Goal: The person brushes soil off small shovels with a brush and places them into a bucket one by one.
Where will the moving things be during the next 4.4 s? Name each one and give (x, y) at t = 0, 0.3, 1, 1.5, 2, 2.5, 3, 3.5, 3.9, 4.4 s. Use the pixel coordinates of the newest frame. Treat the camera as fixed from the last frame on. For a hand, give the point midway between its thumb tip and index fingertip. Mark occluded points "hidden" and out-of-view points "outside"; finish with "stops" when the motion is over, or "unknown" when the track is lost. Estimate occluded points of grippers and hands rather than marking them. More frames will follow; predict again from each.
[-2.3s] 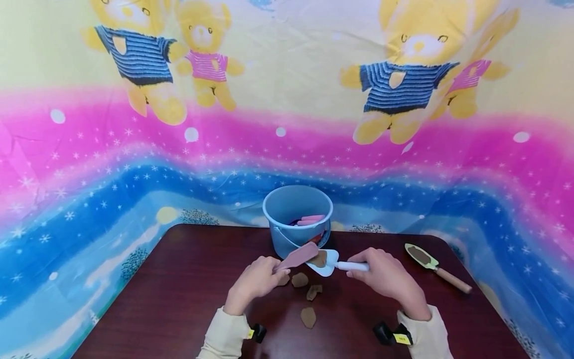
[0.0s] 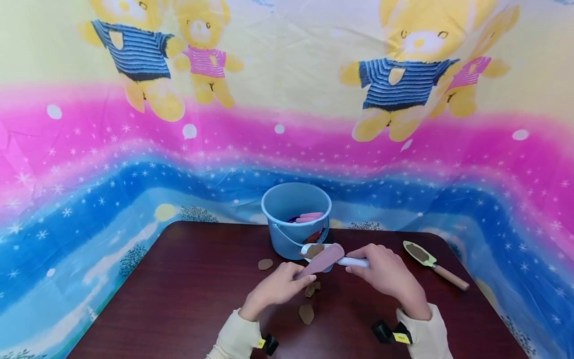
pink brush: (322, 260) (313, 257) (302, 252) (289, 245) (316, 251) (326, 257) (314, 253) (297, 245) (302, 243) (322, 253)
left hand: (311, 284) (306, 282) (291, 276) (283, 268) (310, 279) (322, 284) (309, 278) (292, 269) (297, 268) (316, 280)

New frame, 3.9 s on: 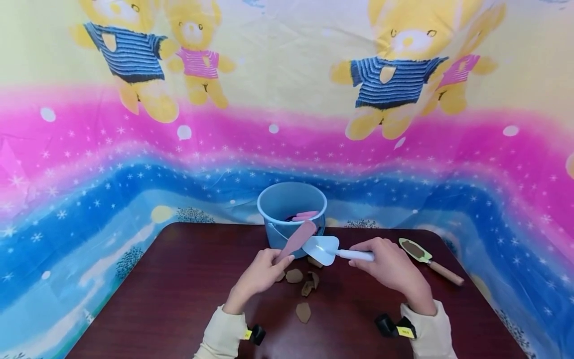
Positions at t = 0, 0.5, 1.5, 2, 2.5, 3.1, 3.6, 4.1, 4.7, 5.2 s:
pink brush: (297, 241) (317, 251) (286, 238) (287, 236) (288, 235) (313, 251) (309, 252) (297, 241) (313, 251) (302, 246)
left hand: (293, 266) (311, 277) (280, 262) (282, 260) (286, 259) (307, 276) (299, 277) (293, 266) (307, 277) (294, 271)

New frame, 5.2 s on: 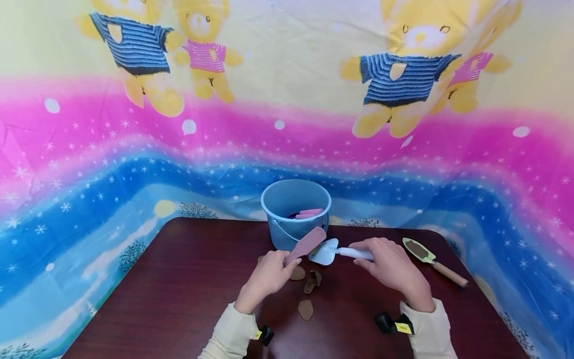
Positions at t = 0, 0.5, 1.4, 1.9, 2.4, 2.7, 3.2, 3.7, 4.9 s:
pink brush: (306, 244) (296, 241) (307, 239) (310, 242) (296, 239) (296, 241) (295, 239) (301, 247) (299, 252)
light blue shovel: (340, 250) (341, 248) (342, 244) (344, 242) (345, 241) (348, 239) (350, 231) (338, 206) (305, 199)
right hand: (355, 258) (357, 255) (357, 252) (360, 250) (362, 249) (366, 247) (368, 239) (353, 216) (312, 200)

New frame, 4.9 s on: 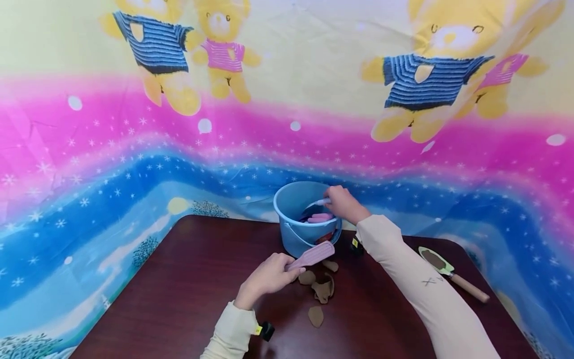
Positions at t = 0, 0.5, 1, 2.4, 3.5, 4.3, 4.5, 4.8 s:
pink brush: (311, 256) (310, 255) (308, 255) (313, 256) (313, 255) (317, 255) (323, 259) (324, 261)
light blue shovel: (318, 202) (318, 206) (318, 211) (327, 212) stops
green shovel with wooden handle: (450, 273) (450, 273) (450, 273) (447, 268) (438, 271) (356, 266) (344, 264) (346, 262)
left hand: (302, 278) (301, 277) (300, 276) (302, 278) (302, 278) (308, 278) (314, 280) (315, 281)
right hand: (325, 204) (323, 204) (322, 206) (445, 263) (447, 281) (367, 276) (353, 273) (351, 269)

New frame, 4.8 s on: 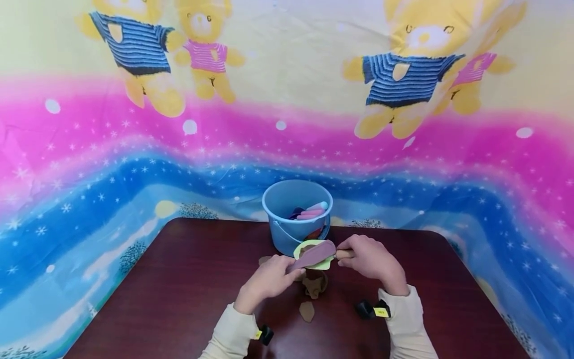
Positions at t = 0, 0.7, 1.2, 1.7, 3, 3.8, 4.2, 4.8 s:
pink brush: (313, 256) (297, 248) (318, 253) (314, 253) (298, 241) (313, 254) (298, 245) (319, 250)
green shovel with wooden handle: (333, 255) (338, 250) (337, 251) (338, 251) (341, 252) (343, 251) (347, 249) (343, 255)
left hand: (304, 277) (289, 269) (310, 278) (307, 276) (290, 266) (303, 274) (289, 268) (311, 274)
right hand: (339, 263) (345, 258) (342, 258) (346, 258) (349, 260) (351, 256) (353, 256) (349, 262)

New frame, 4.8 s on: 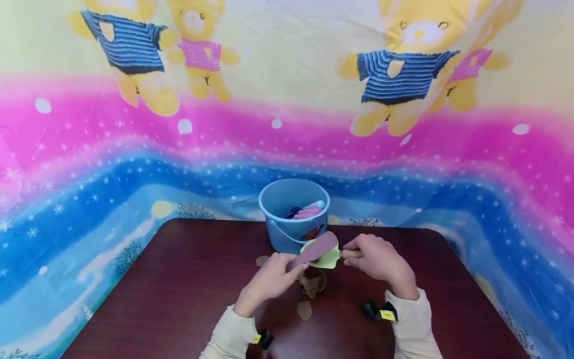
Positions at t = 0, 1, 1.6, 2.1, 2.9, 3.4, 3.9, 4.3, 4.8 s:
pink brush: (316, 249) (293, 243) (291, 238) (315, 251) (295, 244) (284, 235) (281, 231) (283, 232) (310, 246)
green shovel with wooden handle: (338, 254) (342, 253) (342, 253) (338, 252) (346, 249) (342, 243) (336, 244) (331, 246) (328, 249)
left hand: (307, 273) (284, 267) (284, 263) (307, 275) (287, 270) (278, 260) (276, 254) (277, 257) (301, 271)
right hand: (346, 261) (349, 259) (348, 258) (345, 259) (352, 254) (349, 252) (346, 251) (339, 255) (335, 255)

